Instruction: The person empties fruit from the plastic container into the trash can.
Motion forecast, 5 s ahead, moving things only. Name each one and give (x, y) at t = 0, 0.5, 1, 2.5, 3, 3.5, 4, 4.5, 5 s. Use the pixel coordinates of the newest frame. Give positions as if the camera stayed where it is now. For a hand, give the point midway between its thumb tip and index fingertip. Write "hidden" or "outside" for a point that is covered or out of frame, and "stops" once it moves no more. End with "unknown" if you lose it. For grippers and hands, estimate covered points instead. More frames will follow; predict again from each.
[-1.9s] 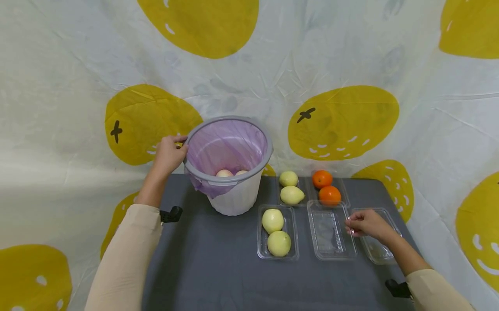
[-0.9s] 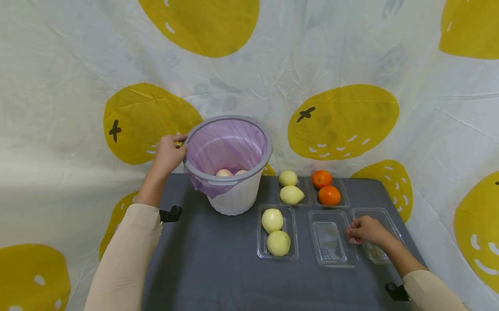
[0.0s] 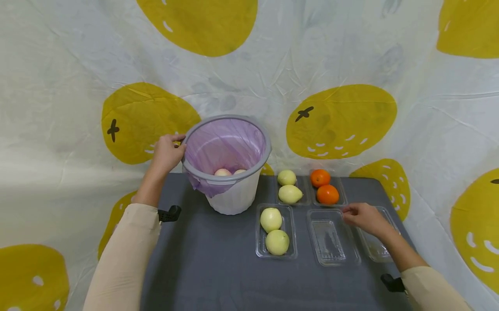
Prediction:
clear plastic container: (276, 232) (276, 232) (276, 232) (277, 232) (278, 229) (283, 221) (292, 208) (299, 190) hidden
pale yellow pear: (271, 219) (271, 219) (271, 219) (271, 219) (272, 217) (278, 209) (289, 196) (295, 175) hidden
yellow-green pear: (277, 242) (277, 242) (277, 242) (277, 242) (278, 240) (284, 233) (294, 219) (300, 198) hidden
right hand: (347, 217) (326, 210) (309, 218) (294, 230) (295, 228) (302, 219) (313, 207) (320, 188) unknown

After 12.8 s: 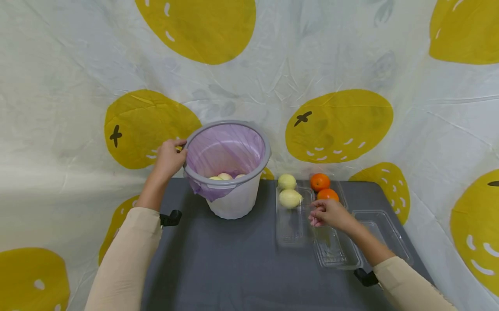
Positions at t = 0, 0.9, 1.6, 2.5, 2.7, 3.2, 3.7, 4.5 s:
clear plastic container: (296, 217) (285, 240) (287, 243) stops
right hand: (315, 211) (307, 234) (308, 235) (332, 197) (341, 187) (348, 182) (349, 186) (346, 193)

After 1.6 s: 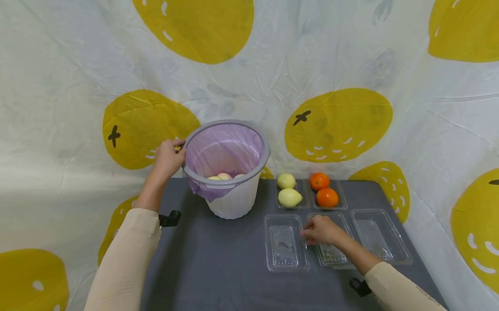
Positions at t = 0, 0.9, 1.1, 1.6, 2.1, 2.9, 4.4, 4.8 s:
orange: (319, 181) (319, 181) (319, 181) (319, 181) (319, 181) (319, 181) (329, 175) (326, 175)
right hand: (308, 235) (331, 197) (340, 187) (348, 181) (348, 185) (345, 192) (354, 186) (353, 185)

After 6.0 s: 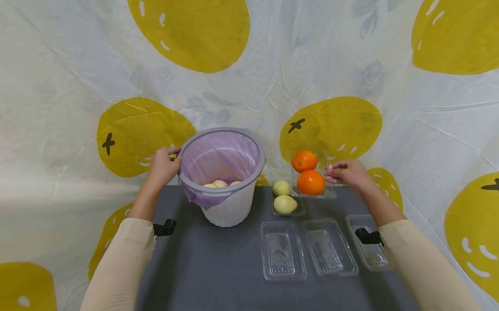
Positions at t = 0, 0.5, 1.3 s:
clear plastic container: (312, 175) (302, 157) hidden
orange: (304, 162) (295, 145) hidden
orange: (310, 182) (302, 167) hidden
right hand: (333, 170) (324, 153) unknown

